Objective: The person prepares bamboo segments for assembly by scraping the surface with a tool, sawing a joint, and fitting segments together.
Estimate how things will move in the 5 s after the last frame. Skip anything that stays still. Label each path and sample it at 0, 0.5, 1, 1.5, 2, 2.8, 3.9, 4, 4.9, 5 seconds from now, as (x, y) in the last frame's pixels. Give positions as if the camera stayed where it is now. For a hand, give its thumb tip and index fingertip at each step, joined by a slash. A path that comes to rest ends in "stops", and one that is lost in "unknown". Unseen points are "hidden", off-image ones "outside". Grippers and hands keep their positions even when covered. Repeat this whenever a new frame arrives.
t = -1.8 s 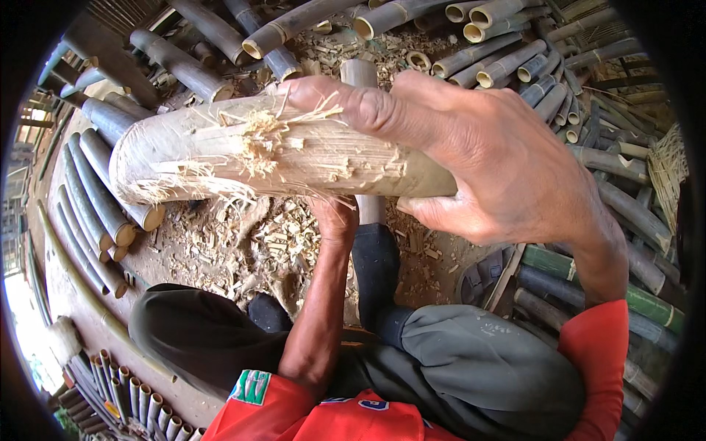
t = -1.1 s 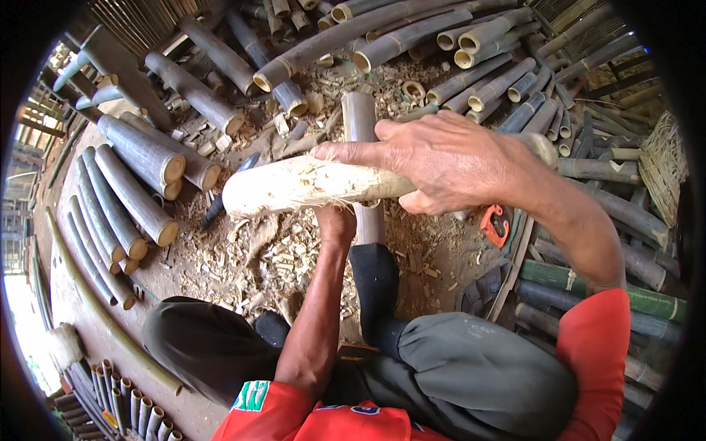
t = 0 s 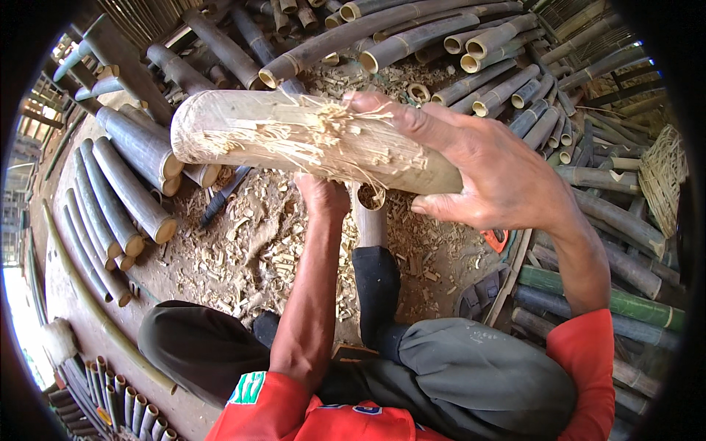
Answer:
frayed wooden club mallet: (342, 143) (379, 171) (514, 221) (480, 229) (485, 221) (469, 211) (429, 262) stops
metal chisel: hidden hidden (409, 222) (417, 211) (430, 162) (424, 175) (279, 237) (263, 228) stops
curved knife with wrapped wooden handle: hidden hidden (448, 144) (448, 144) (448, 144) (448, 144) (425, 144) (419, 144) (409, 189) (407, 188)
bamboo tube with round holes: (371, 198) (371, 198) (371, 198) (371, 198) (371, 198) (371, 198) (371, 198) (371, 198) (371, 198) (367, 170)
left hand: (310, 144)/(314, 135) (347, 157)/(350, 151) (434, 237)/(432, 226) (431, 221)/(427, 210) (440, 174)/(432, 174) (429, 183)/(415, 182) (274, 193)/(266, 185) (279, 191)/(273, 186) (365, 172)/(327, 166) (363, 172)/(327, 166)
right hand: (429, 197)/(371, 107) (415, 187)/(339, 139) (496, 270)/(529, 226) (468, 285)/(494, 236) (462, 272)/(494, 234) (457, 258)/(494, 209) (430, 149)/(430, 129) (421, 158)/(420, 137) (420, 202)/(400, 182) (421, 201)/(400, 183)

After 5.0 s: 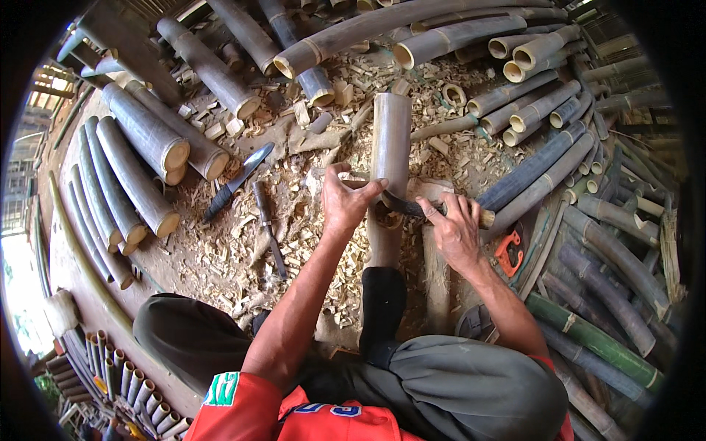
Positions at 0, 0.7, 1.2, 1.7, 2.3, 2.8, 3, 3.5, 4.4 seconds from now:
curved knife with wrapped wooden handle: (430, 211) (430, 225) (421, 262) (421, 260) (414, 264) (418, 285) (419, 282) (431, 265) (448, 171)
left hand: (384, 183)/(345, 167) (376, 235)/(350, 215) (393, 245)/(369, 229) (395, 236)/(369, 225) (393, 228)/(378, 231) (400, 238)/(379, 216) (401, 234)/(380, 218) (406, 220)/(371, 222) (398, 191)/(349, 191)
right hand: (441, 220)/(422, 199) (428, 250)/(429, 216) (417, 256)/(409, 255) (416, 246)/(407, 247) (409, 247)/(403, 243) (417, 272)/(404, 261) (415, 268)/(402, 257) (422, 252)/(419, 242) (430, 193)/(429, 177)

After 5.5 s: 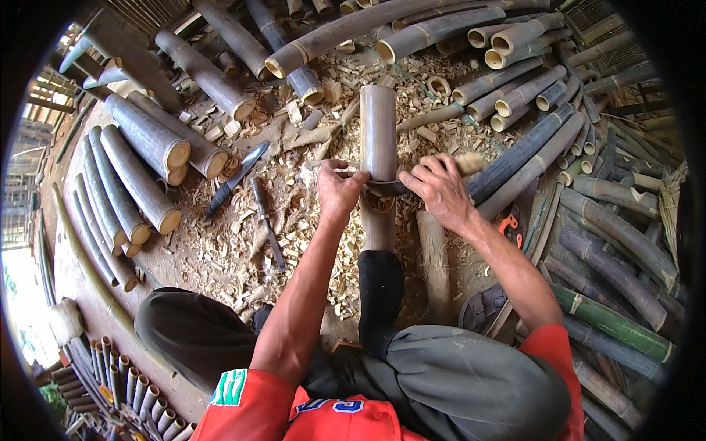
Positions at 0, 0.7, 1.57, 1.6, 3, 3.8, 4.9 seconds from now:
curved knife with wrapped wooden handle: (425, 180) (420, 124) (448, 144) stops
bamboo tube with round holes: (379, 179) (383, 178) (383, 178) (383, 178) outside (319, 145) (333, 225)
short pale wooden log block: (359, 176) (359, 176) (359, 176) (359, 176) (359, 176) (371, 180) (387, 232)
hand saw with orange handle: (513, 215) (513, 215) (513, 215) (513, 215) (513, 215) (513, 215) (531, 216)
left hand: (364, 173)/(343, 165) (255, 184)/(255, 189) (308, 187)/(293, 178) (330, 188)/(314, 180) (479, 102)/(410, 6) (282, 214)/(253, 154) (386, 238)/(370, 189)
right hand: (419, 184)/(405, 174) (413, 146)/(427, 152) (433, 309)/(457, 294) (434, 315)/(457, 300) (437, 319)/(463, 307) (410, 191)/(420, 155) (509, 243)/(519, 228)

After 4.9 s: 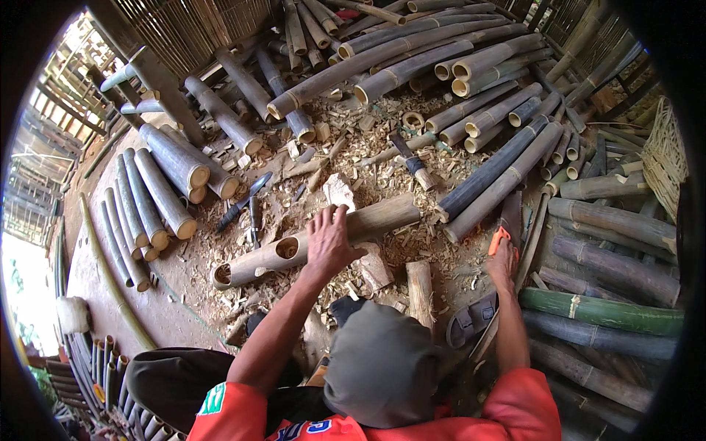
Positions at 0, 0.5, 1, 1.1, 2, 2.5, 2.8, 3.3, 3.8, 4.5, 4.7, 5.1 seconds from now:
bamboo tube with round holes: (314, 239) (318, 236) (323, 240) (324, 240) (324, 240) (326, 239) (324, 238) (329, 237) stops
hand saw with orange handle: (509, 224) (517, 257) (410, 241) (401, 250) (392, 253) (393, 257) (392, 266) (399, 282) (390, 239) (409, 293) (385, 238) (383, 224)
left hand: (361, 251)/(343, 207) (374, 216)/(352, 207) (370, 223)/(356, 211) (373, 231)/(358, 212) (374, 229)/(356, 212) (377, 228)/(358, 210) (367, 245)/(354, 210) (371, 240)/(357, 208) (375, 235)/(359, 201) (371, 238)/(355, 204) stops
right hand: (494, 257)/(502, 241) (505, 307)/(511, 297) (449, 328)/(455, 300) (437, 333)/(446, 305) (435, 339)/(440, 313) (418, 320)/(426, 294) (417, 328)/(427, 303) (429, 346)/(432, 322) (405, 276)/(411, 251) (424, 346)/(431, 322) (402, 289)/(411, 264) (393, 263)/(398, 244)

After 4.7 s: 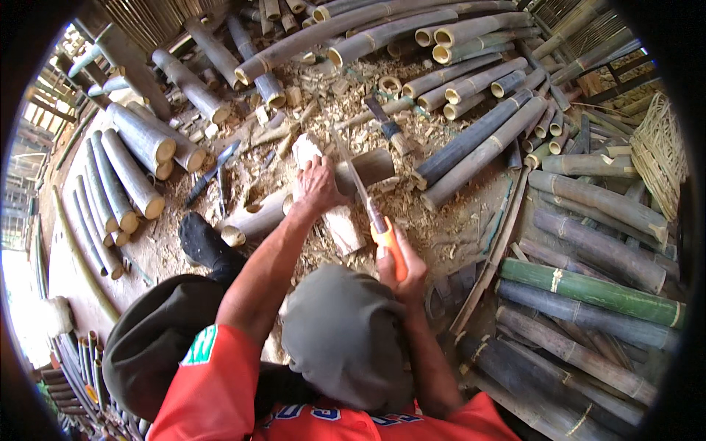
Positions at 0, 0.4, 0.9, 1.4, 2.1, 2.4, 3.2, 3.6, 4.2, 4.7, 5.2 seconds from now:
hand saw with orange handle: (367, 204) (366, 190) (382, 248) (397, 272) (378, 244) (355, 181) (365, 193) (365, 190) (376, 241) (388, 269) (386, 263)
right hand: (384, 259)/(393, 233) (375, 232)/(380, 212) (406, 301)/(409, 276) (414, 315)/(423, 290) (394, 292)/(399, 263) (363, 214)/(367, 194) (376, 234)/(380, 212) (377, 228)/(378, 207) (394, 297)/(398, 271) (413, 332)/(418, 307) (401, 306)/(405, 282)

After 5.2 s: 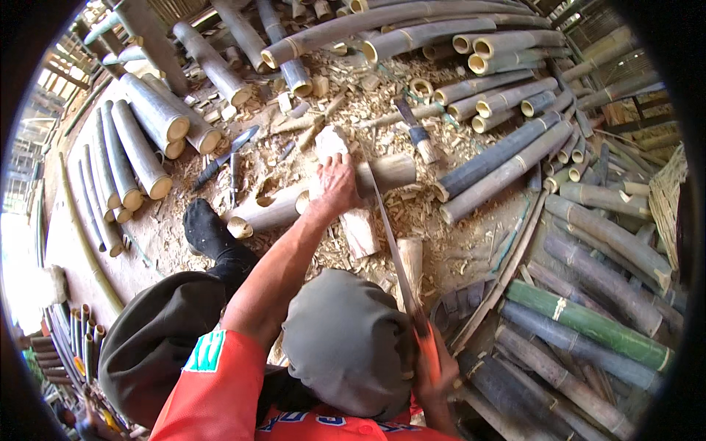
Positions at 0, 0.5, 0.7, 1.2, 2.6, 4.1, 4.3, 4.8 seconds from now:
bamboo tube with round holes: (318, 197) (319, 194) (317, 194) (313, 191) (340, 185) (352, 188) (342, 181) (346, 185)
hand saw with orange handle: (402, 276) (400, 259) (385, 223) (392, 259) (402, 280) (377, 193) (397, 262) (402, 274)
left hand: (362, 204)/(347, 161) (363, 202)/(347, 161) (361, 209)/(344, 165) (353, 201)/(333, 163) (387, 185)/(374, 163) (402, 188)/(388, 164) (392, 179)/(376, 156) (393, 184)/(379, 159)
right hand: (411, 322)/(418, 297) (408, 309)/(417, 283) (393, 272)/(400, 249) (395, 322)/(412, 290) (405, 352)/(427, 319) (373, 242)/(386, 222) (398, 323)/(414, 293) (409, 342)/(424, 313)

